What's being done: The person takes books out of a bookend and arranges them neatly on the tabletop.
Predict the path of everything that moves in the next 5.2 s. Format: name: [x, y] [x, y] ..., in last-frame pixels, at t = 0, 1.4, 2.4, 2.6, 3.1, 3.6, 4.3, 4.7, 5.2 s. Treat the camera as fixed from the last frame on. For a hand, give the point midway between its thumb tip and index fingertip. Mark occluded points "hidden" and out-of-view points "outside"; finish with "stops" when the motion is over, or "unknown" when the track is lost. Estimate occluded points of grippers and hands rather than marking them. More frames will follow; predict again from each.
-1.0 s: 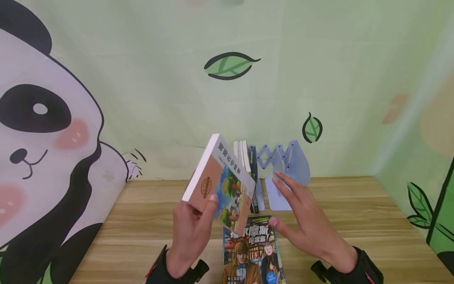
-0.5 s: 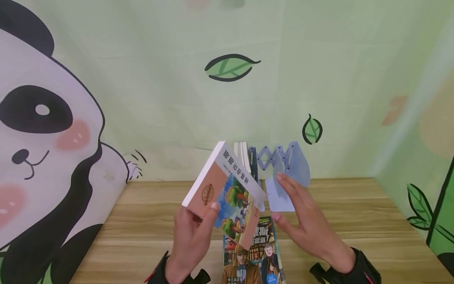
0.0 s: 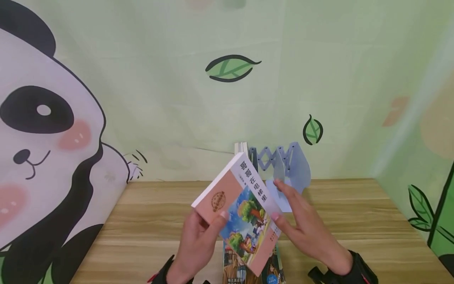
pink and white paperback book: [241, 213] [251, 218] [260, 211] [260, 212] [257, 213] [258, 213] [256, 220] [254, 225] [254, 233]
left hand: [224, 196] [231, 197] [243, 212] [239, 208] [232, 205] [229, 205] [227, 206] [227, 207] [225, 204]
right hand: [269, 193] [269, 200] [284, 195] [283, 197] [277, 203] [276, 204] [272, 207] [270, 210] [268, 209]

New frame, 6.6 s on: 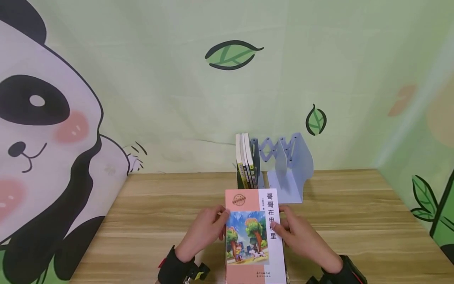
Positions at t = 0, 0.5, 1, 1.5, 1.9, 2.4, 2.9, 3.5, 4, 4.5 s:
pink and white paperback book: [254, 236] [254, 239] [254, 241] [254, 243] [254, 243] stops
left hand: [229, 209] [229, 212] [229, 215] [229, 219] [229, 219] [229, 221] [230, 223] [229, 224] [229, 222] [230, 214]
right hand: [264, 210] [264, 212] [264, 217] [263, 219] [263, 220] [263, 222] [262, 224] [261, 227] [264, 224] [267, 217]

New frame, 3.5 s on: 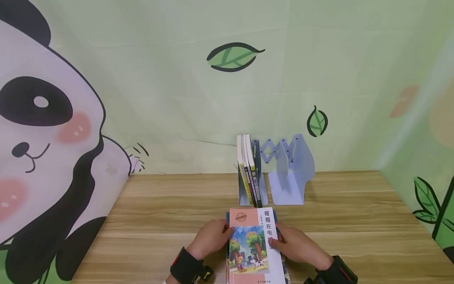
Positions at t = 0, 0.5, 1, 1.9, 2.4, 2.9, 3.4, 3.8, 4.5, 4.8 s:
left hand: [230, 225] [230, 223] [231, 215] [242, 213] [244, 213] unknown
right hand: [262, 228] [265, 225] [269, 218] unknown

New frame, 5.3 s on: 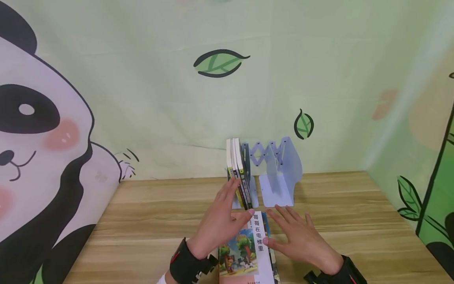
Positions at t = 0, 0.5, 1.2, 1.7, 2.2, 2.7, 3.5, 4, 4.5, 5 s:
left hand: [242, 190] [234, 176] [226, 167] [225, 164] [225, 165] [227, 165] [229, 164] [230, 162] stops

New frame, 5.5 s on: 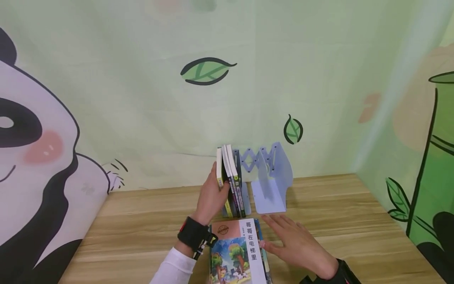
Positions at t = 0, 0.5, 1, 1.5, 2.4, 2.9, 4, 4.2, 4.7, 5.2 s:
yellow and white paperback book: [223, 180] [222, 181] [222, 180] [221, 180] [220, 171] [218, 164] [215, 153] [214, 152] [212, 149] [208, 146]
left hand: [220, 167] [220, 167] [219, 167] [219, 165] [217, 158] [215, 152] [210, 141] [209, 139] [204, 136] [200, 134]

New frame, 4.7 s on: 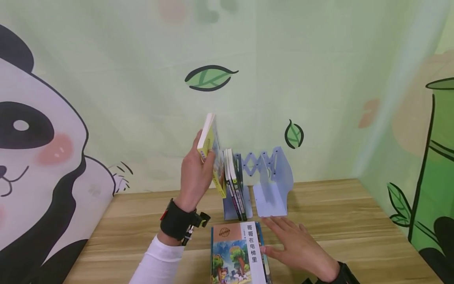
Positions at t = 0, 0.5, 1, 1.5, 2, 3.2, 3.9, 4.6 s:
yellow and white paperback book: [214, 151] [210, 149] [204, 146] [203, 144] [202, 144] [211, 163] [215, 177] [228, 195]
left hand: [207, 139] [203, 137] [195, 135] [194, 134] [191, 134] [196, 156] [201, 169] [209, 179]
right hand: [256, 225] [256, 226] [256, 226] [258, 220] [257, 215] [255, 197] [262, 188] [257, 183]

